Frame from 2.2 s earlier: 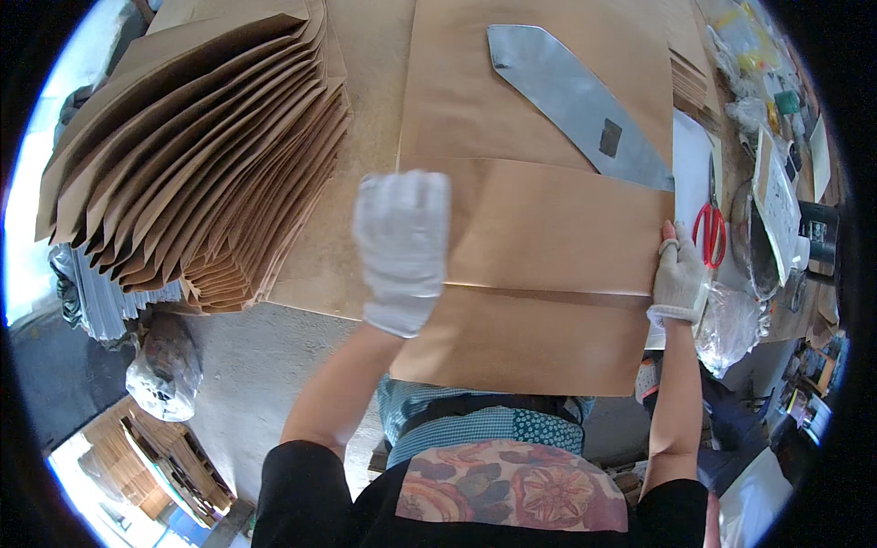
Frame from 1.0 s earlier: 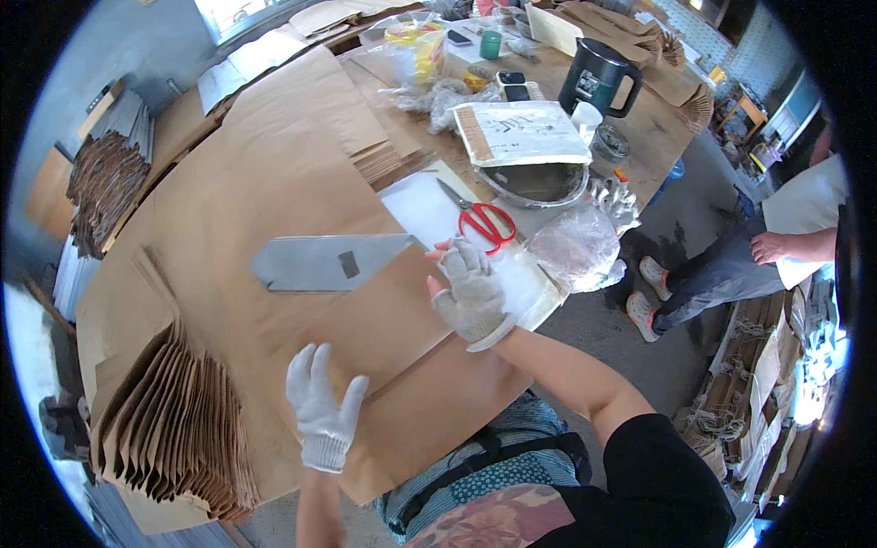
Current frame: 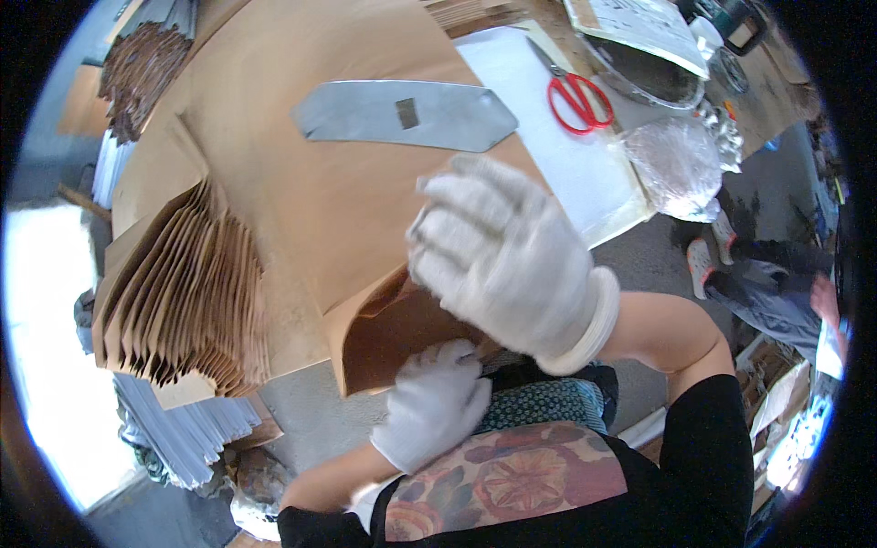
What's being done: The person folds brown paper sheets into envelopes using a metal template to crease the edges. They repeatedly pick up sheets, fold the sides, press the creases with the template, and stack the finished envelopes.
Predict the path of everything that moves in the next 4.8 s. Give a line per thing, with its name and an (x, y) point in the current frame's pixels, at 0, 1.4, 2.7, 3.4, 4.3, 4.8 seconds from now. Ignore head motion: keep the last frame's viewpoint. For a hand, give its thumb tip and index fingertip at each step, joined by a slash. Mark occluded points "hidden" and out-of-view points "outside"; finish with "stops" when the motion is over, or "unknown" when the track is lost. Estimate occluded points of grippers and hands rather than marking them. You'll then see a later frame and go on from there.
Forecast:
flat metal template: (404, 115) (404, 115) (404, 115) (404, 115) (463, 109) (446, 261)
brown paper envelope: (397, 192) (409, 217) (412, 202) (408, 223) (377, 176) (401, 210)
left hand: (474, 381)/(461, 370) (494, 196)/(515, 214) (352, 195)/(358, 176) (389, 270)/(350, 233) (391, 316)/(357, 281) (367, 331)/(357, 315)
right hand: (451, 249)/(426, 231) (525, 250)/(521, 198) (484, 263)/(473, 192) (485, 358)/(463, 353) (592, 109)/(585, 90) (556, 195)/(554, 177)

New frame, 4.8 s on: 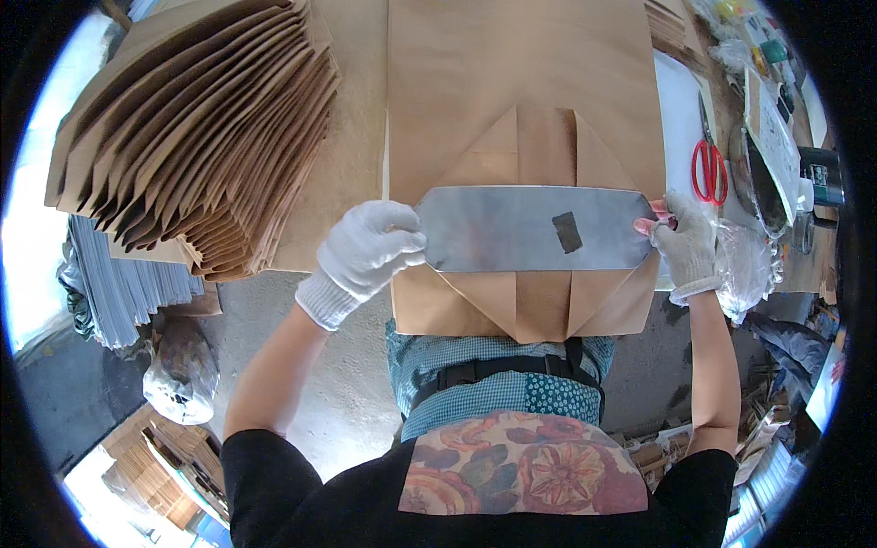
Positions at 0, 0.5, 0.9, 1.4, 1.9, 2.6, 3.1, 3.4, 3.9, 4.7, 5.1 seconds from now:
flat metal template: (534, 229) (530, 226) (529, 229) (552, 193) (515, 230) (537, 225) (512, 210) (522, 161) (566, 48) stops
brown paper envelope: (525, 158) (527, 179) (525, 175) (518, 153) (513, 155) (517, 120) (523, 56) (497, 28) outside (207, 5) (207, 5)
brown paper envelope: hidden hidden hidden hidden hidden hidden hidden hidden (513, 102) (523, 131) (525, 99)
left hand: (415, 262)/(423, 242) (459, 285)/(473, 266) (472, 281)/(478, 269) (492, 210)/(474, 155) (498, 246)/(519, 223) (496, 214)/(502, 173) (396, 222)/(397, 202) (374, 156)/(381, 160) unknown
right hand: (648, 226)/(655, 210) (629, 212)/(635, 180) (623, 277)/(626, 230) (610, 245)/(616, 151) (612, 244)/(610, 199) (528, 210)/(523, 170) (601, 252)/(621, 204) (614, 224)/(633, 180) (674, 131)/(690, 103) (690, 269)/(688, 258) (665, 179)/(663, 177)

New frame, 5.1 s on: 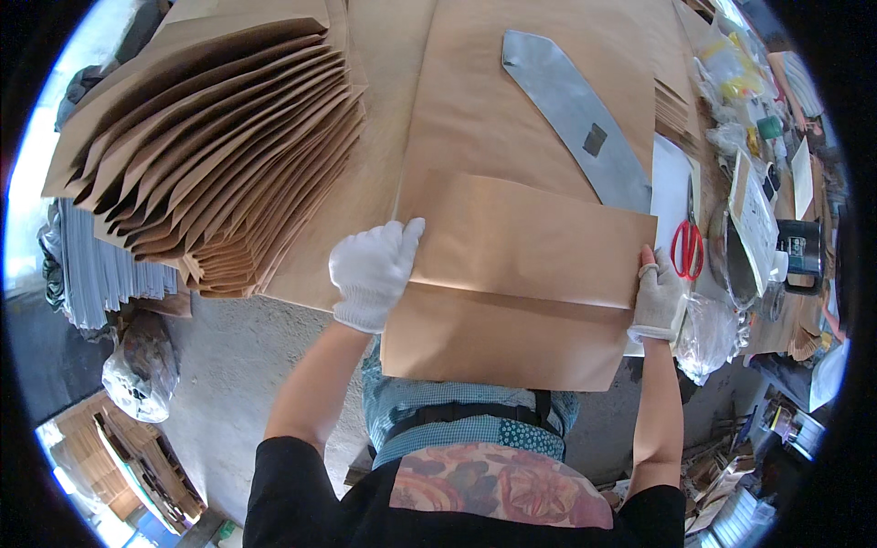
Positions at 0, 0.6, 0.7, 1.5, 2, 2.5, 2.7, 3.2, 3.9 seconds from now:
brown paper envelope: (532, 164) (527, 170) (528, 170) (581, 95) (571, 129) (560, 188) (553, 192) (543, 207) (514, 230)
left hand: (415, 228)/(394, 252) (487, 230)/(480, 213) (483, 222)/(475, 207) (515, 230)/(542, 186) (510, 309)/(550, 271) (503, 409)/(497, 392) (559, 332)/(560, 313) (560, 303)/(556, 287) (566, 217)/(562, 192)
right hand: (650, 256)/(647, 253) (564, 242)/(571, 204) (514, 240)/(519, 201) (623, 275)/(639, 259) (648, 314)/(654, 304) (623, 320)/(624, 301) (644, 304)/(642, 291) (594, 328)/(608, 296) (558, 314)/(592, 268)

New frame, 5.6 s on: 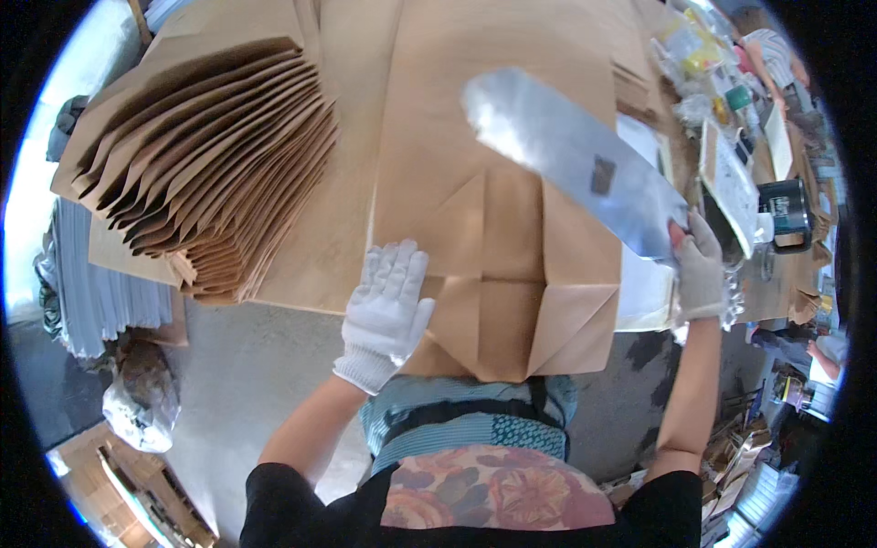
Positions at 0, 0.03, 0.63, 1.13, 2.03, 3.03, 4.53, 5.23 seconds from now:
flat metal template: (575, 162) (555, 220) (497, 280) (499, 280) (500, 271) (495, 284) (541, 210) (539, 108)
brown paper envelope: (499, 185) (500, 197) (492, 234) (505, 238) (491, 212) (517, 185) (495, 160) (205, 73)
left hand: (427, 304)/(418, 252) (423, 305)/(414, 254) (400, 307)/(403, 287) (437, 326)/(448, 312) (455, 256)/(465, 238) (477, 258)/(482, 223) (392, 174)/(380, 188) (109, 193)/(119, 200)
right hand: (679, 231)/(683, 209) (670, 244)/(673, 222) (611, 273)/(614, 256) (598, 287)/(594, 265) (572, 300)/(580, 230) (493, 252)/(497, 219) (624, 245)/(617, 241) (625, 290)/(636, 252)

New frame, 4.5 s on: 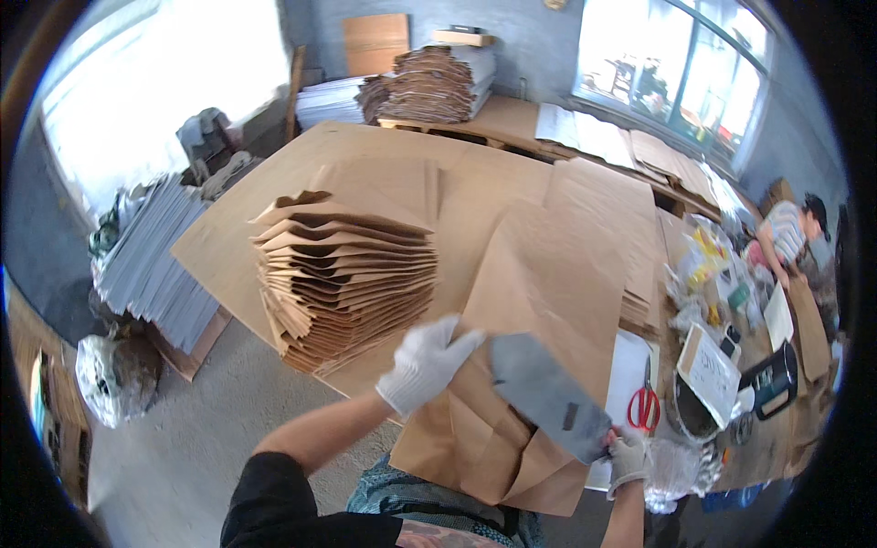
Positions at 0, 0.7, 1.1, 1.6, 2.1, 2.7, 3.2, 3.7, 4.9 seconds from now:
flat metal template: (551, 396) (567, 325) stops
brown paper envelope: (528, 349) (353, 204) (387, 192) stops
brown paper envelope: hidden (525, 355) (529, 374) (539, 358) (531, 369) (535, 349) (550, 326) (545, 341) (526, 381)
left hand: (472, 336)/(458, 343) (251, 228)/(251, 240) (413, 410)/(431, 396) (449, 379)/(429, 392) (488, 394)/(495, 375) (481, 380)/(483, 364) (518, 387)/(538, 362) (504, 440)/(527, 410) (531, 435)/(529, 436)
right hand: (610, 427)/(606, 425) (605, 458)/(618, 429) (592, 513)/(594, 498) (621, 416)/(618, 422) (612, 417)/(618, 413) (581, 406)/(596, 383) (611, 407)/(615, 397) (560, 423)/(561, 420) (569, 464)/(584, 439)

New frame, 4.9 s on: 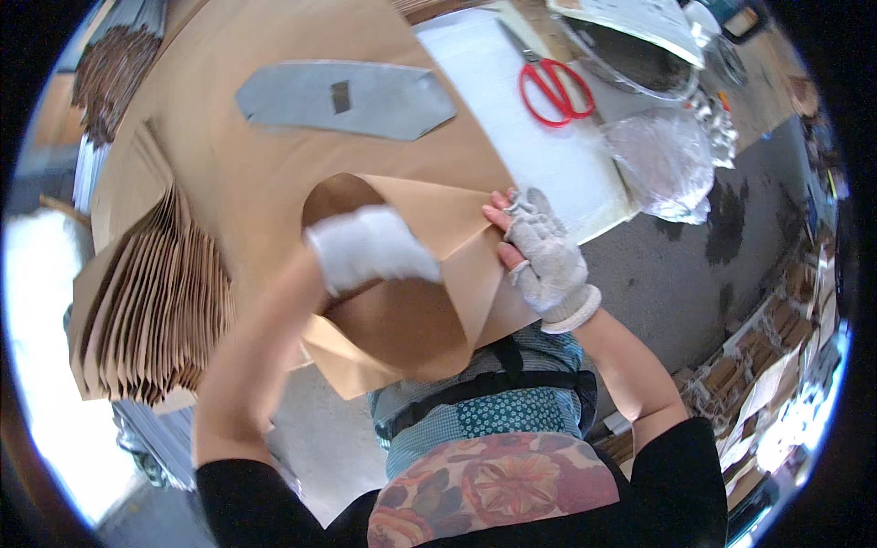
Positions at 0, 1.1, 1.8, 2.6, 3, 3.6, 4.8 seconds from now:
flat metal template: (345, 99) (345, 99) (345, 99) (417, 164) (402, 270) (399, 270) (394, 275)
brown paper envelope: (367, 192) (372, 234) (365, 225) (349, 203) (356, 221) (372, 234) (365, 206)
left hand: (418, 259)/(426, 251) (293, 275)/(297, 247) (378, 232)/(331, 190) (356, 329)/(317, 296) (336, 339)/(322, 327) (378, 342)/(374, 327) (354, 286)/(359, 262)
right hand: (500, 251)/(490, 207) (425, 238)/(398, 176) (457, 369)/(432, 362) (565, 120)/(557, 92) (521, 201)/(523, 176) (506, 213)/(484, 184) (491, 250)/(456, 197)

